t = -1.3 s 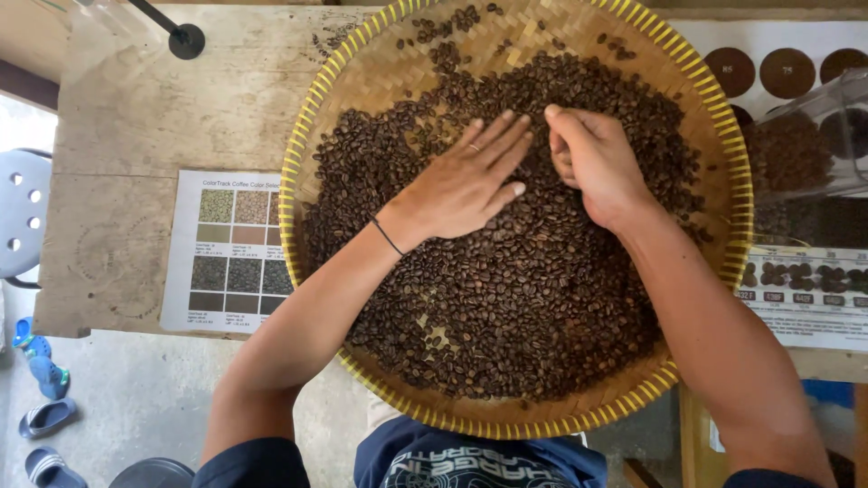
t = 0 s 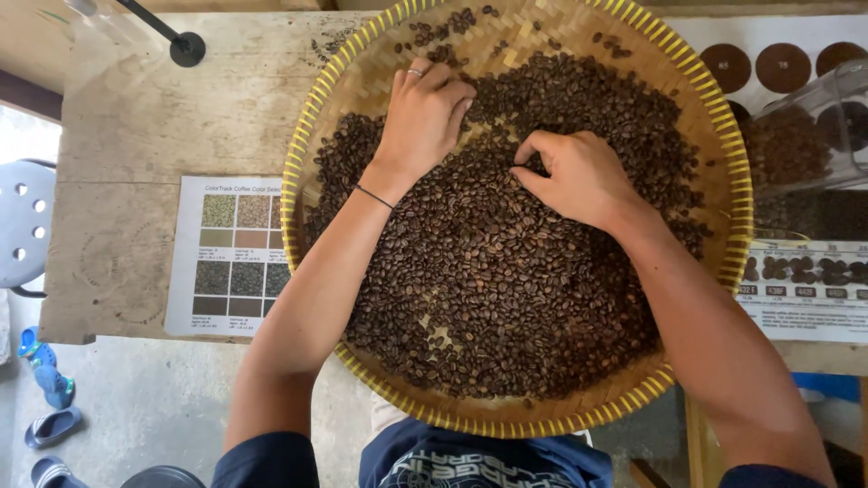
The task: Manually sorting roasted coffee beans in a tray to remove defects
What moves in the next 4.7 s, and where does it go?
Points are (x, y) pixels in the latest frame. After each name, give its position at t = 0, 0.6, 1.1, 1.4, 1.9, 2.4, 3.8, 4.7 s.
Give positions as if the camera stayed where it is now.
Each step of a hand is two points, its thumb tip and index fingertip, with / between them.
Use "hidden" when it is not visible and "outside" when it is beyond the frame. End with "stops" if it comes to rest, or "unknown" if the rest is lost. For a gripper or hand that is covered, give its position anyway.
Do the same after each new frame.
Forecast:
left hand: (469, 98)/(471, 94) (489, 119)/(491, 117) (526, 151)/(528, 145) (524, 154)/(537, 143) (405, 105)/(430, 102) (423, 131)/(433, 125) (453, 132)/(451, 137) (461, 128)/(461, 126)
right hand: (516, 173)/(520, 169) (583, 98)/(566, 113) (566, 95)/(517, 124) (558, 97)/(513, 125) (594, 87)/(617, 135) (531, 155)/(536, 148) (533, 156)/(539, 150) (533, 151)/(543, 151)

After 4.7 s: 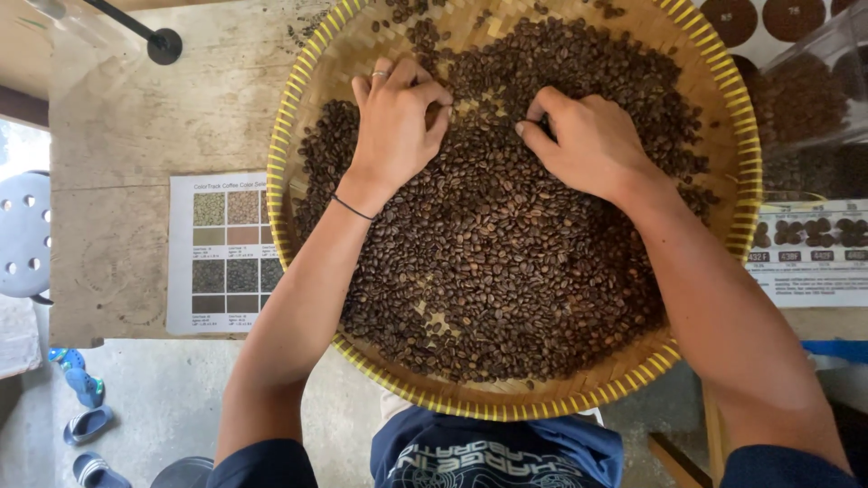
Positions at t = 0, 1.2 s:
right hand: (522, 127)/(534, 126) (557, 92)/(550, 98)

